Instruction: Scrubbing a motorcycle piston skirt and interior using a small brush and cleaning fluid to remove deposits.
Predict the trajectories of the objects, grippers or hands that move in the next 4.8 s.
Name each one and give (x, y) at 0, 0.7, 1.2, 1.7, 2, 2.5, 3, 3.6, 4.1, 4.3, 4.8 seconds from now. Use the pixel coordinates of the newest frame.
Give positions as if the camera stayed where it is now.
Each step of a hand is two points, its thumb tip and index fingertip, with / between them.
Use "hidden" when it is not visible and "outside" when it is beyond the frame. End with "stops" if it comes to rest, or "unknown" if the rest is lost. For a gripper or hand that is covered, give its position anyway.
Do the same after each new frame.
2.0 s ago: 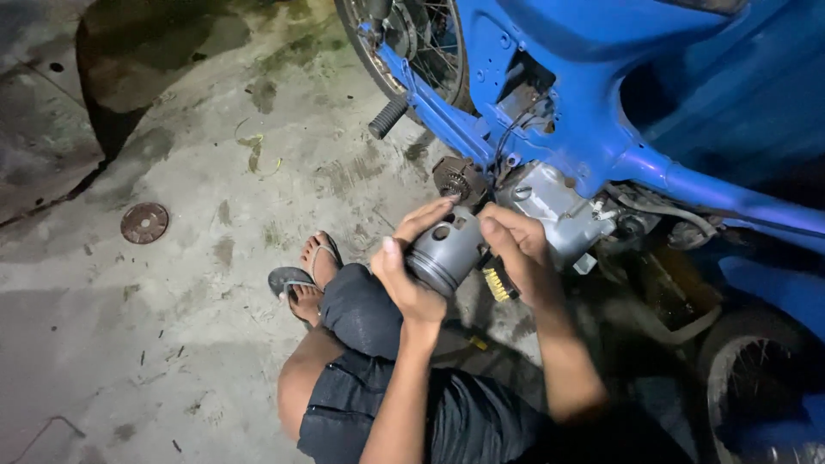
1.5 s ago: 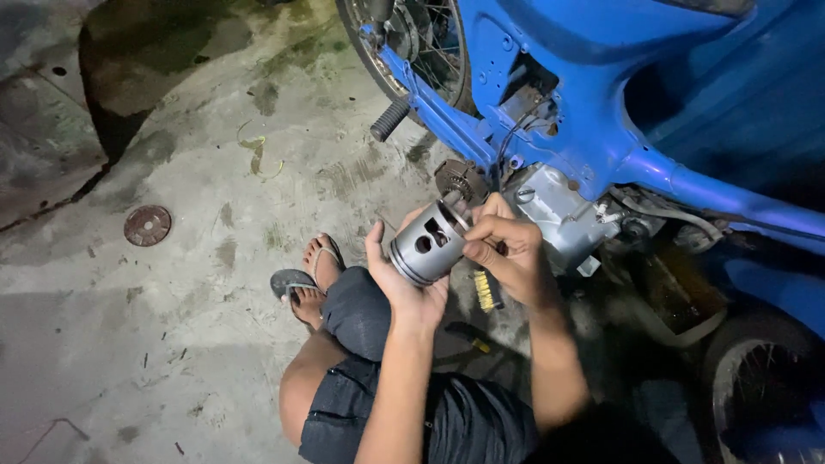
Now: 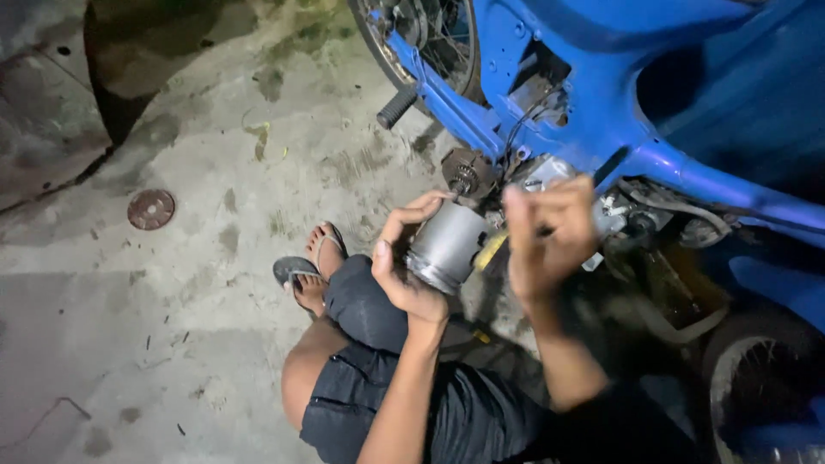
silver motorcycle piston: (447, 246) (440, 248) (442, 252) (428, 254) (426, 254) (448, 255) (447, 251) (435, 228) (435, 227) (434, 231) (426, 231)
small black brush with brass bristles: (545, 222) (533, 210) (534, 206) (510, 222) (515, 213) (531, 180) (514, 210) (495, 268) (506, 248) (537, 221) (519, 221)
left hand: (376, 242)/(443, 215) (363, 227)/(438, 212) (373, 232)/(444, 218) (366, 238)/(433, 216) (372, 236)/(438, 213) (407, 248)/(451, 219) (406, 246)/(451, 216) (347, 216)/(378, 178) (367, 203)/(420, 193) (367, 214)/(428, 196) (361, 224)/(419, 203)
right hand: (515, 185)/(522, 201) (483, 173)/(494, 196) (483, 179)/(492, 188) (438, 229)/(452, 239) (448, 231)/(460, 244) (477, 151)/(491, 164) (464, 200)/(488, 227) (469, 228)/(473, 240) (505, 203)/(515, 216) (496, 174)/(513, 191) (475, 187)/(483, 208)

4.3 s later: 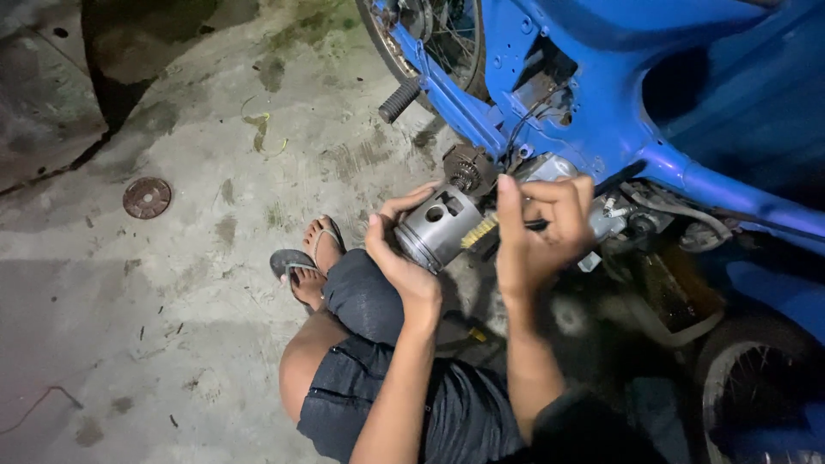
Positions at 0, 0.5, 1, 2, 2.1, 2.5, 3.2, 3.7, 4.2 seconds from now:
small black brush with brass bristles: (541, 220) (523, 220) (510, 226) (526, 211) (499, 231) (517, 207) (502, 231) (525, 207) (520, 211)
left hand: (372, 208)/(433, 193) (365, 219)/(424, 199) (365, 226)/(423, 204) (384, 218)/(435, 200) (378, 231)/(421, 204) (370, 214)/(422, 209) (372, 215)/(420, 211) (375, 215)/(422, 207) (377, 205)/(410, 203)
right hand: (502, 172)/(519, 190) (480, 186)/(488, 207) (459, 202)/(468, 215) (495, 163)/(504, 181) (437, 217)/(452, 227) (489, 163)/(491, 180) (467, 193)/(473, 211) (504, 163)/(503, 187) (488, 171)/(497, 187)

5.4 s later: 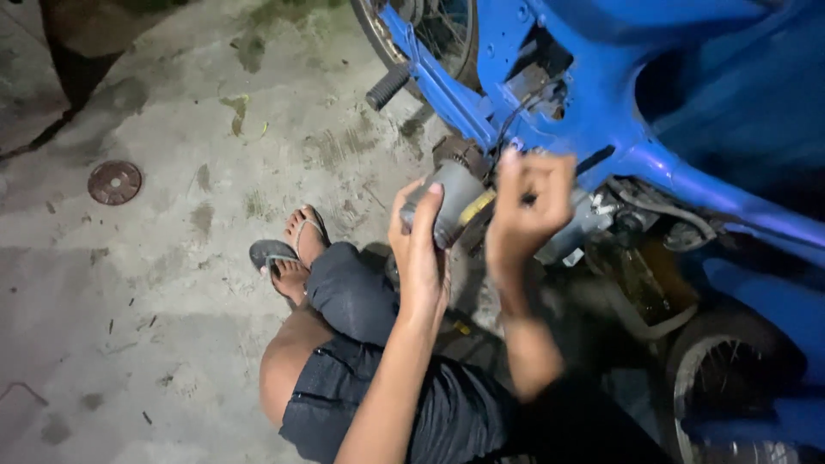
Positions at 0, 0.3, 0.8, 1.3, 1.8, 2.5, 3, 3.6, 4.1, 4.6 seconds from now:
small black brush with brass bristles: (530, 197) (525, 194) (527, 179) (523, 188) (505, 203) (525, 187) (516, 191) (525, 184) (506, 199) (503, 208)
left hand: (432, 181)/(426, 180) (435, 184)/(428, 184) (426, 173)/(423, 174) (423, 175)/(428, 176) (408, 179)/(412, 181) (431, 178)/(416, 176) (413, 174)/(416, 179) (423, 172)/(425, 176) (413, 177)/(415, 178) (413, 180)/(415, 181)
right hand: (517, 152)/(511, 171) (509, 150)/(505, 167) (508, 134)/(504, 157) (495, 149)/(497, 172) (449, 187)/(462, 205) (509, 149)/(502, 167) (490, 152)/(490, 176) (506, 140)/(506, 159) (464, 171)/(475, 189) (464, 175)/(472, 194)

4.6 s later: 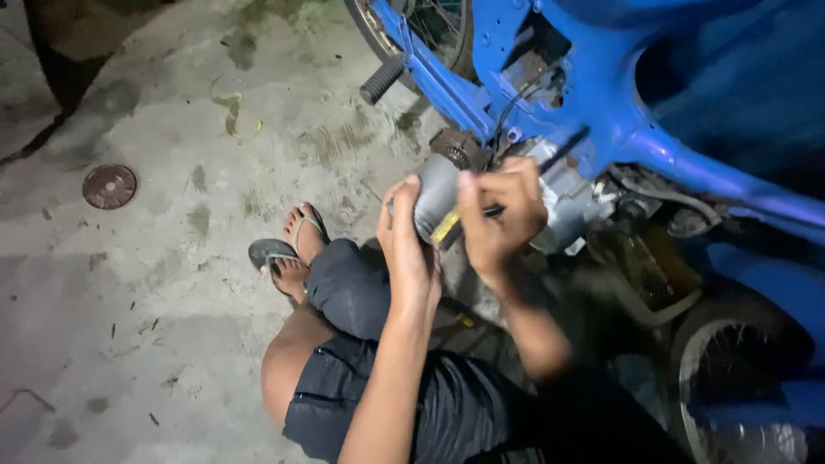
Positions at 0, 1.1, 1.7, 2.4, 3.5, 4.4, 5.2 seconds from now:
silver motorcycle piston: (434, 196) (440, 198) (455, 198) (451, 195) (525, 192) (501, 200) (480, 188)
small black brush with brass bristles: (500, 202) (506, 204) (518, 195) (533, 179) (579, 196) (564, 179) (553, 157)
left hand: (408, 175)/(410, 176) (418, 179)/(417, 180) (436, 183)/(439, 182) (435, 170)/(437, 172) (526, 210)/(548, 164) (508, 204)/(491, 137) (506, 215)/(457, 140)
right hand: (460, 170)/(468, 189) (468, 175)/(473, 188) (461, 167)/(480, 176) (500, 142)/(513, 160) (565, 139)/(573, 157) (537, 132)/(548, 146) (527, 117)/(539, 129)

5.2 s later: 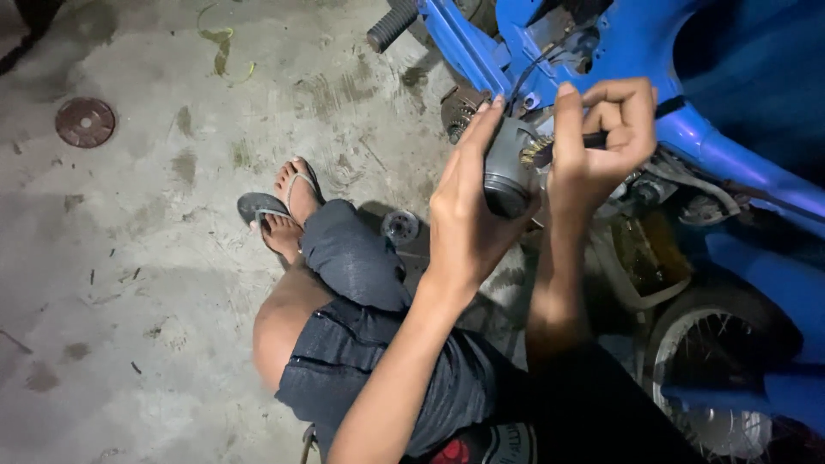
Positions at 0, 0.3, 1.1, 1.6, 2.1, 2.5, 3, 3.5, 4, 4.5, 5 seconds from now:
silver motorcycle piston: (511, 168) (511, 169) (495, 165) (489, 162) (480, 156) (479, 155) (478, 155) (485, 155) (483, 149) (475, 164) (481, 183)
small black brush with brass bristles: (593, 139) (585, 135) (617, 155) (597, 151) (575, 159) (577, 160) (574, 158) (539, 160) (561, 166) (568, 165) (551, 214)
left hand: (533, 199)/(495, 111) (546, 201)/(497, 111) (548, 197)/(492, 132) (536, 185)/(480, 126) (540, 197)/(469, 120) (534, 188)/(467, 115) (530, 183)/(466, 120) (545, 193)/(470, 117) (462, 152)/(462, 123) (442, 149)/(451, 142) (411, 151)/(458, 148)
right hand: (569, 91)/(582, 106) (558, 95)/(574, 98) (594, 99)/(605, 117) (569, 102)/(576, 118) (549, 113)/(556, 132) (554, 110)/(561, 129) (549, 110)/(557, 126) (550, 111)/(555, 123) (551, 110)/(543, 132) (571, 117)/(558, 130) (556, 155)/(547, 168)

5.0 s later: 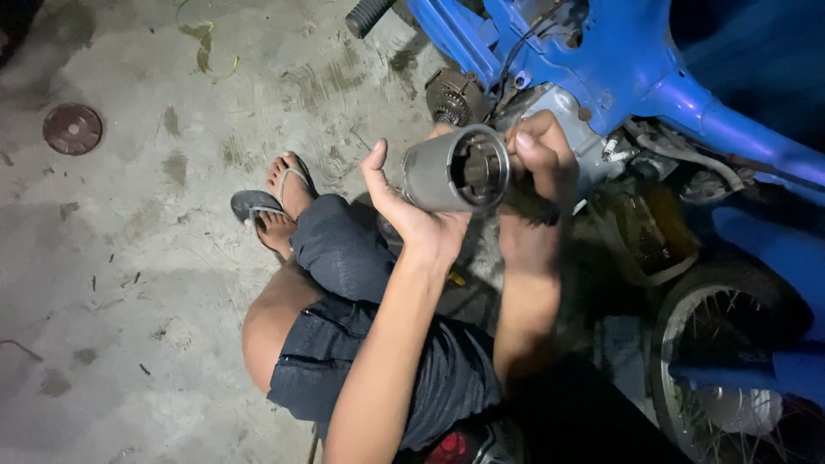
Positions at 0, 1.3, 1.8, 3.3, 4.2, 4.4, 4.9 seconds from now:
silver motorcycle piston: (455, 170) (450, 198) (457, 200) (462, 196) (457, 195) (462, 197) (454, 196)
small black brush with brass bristles: (528, 200) (589, 160) (591, 173) (587, 136) (565, 146) (589, 146) (578, 147)
left hand: (380, 141)/(431, 134) (376, 150)/(450, 150) (384, 151)/(468, 156) (395, 145)/(464, 156) (383, 145)/(464, 159) (386, 146)/(465, 159) (375, 145)/(458, 159)
right hand: (529, 136)/(522, 150) (570, 106)/(577, 143) (571, 130)/(589, 140) (565, 107)/(574, 114) (550, 109)/(557, 123) (572, 116)/(583, 124) (553, 120)/(569, 126)

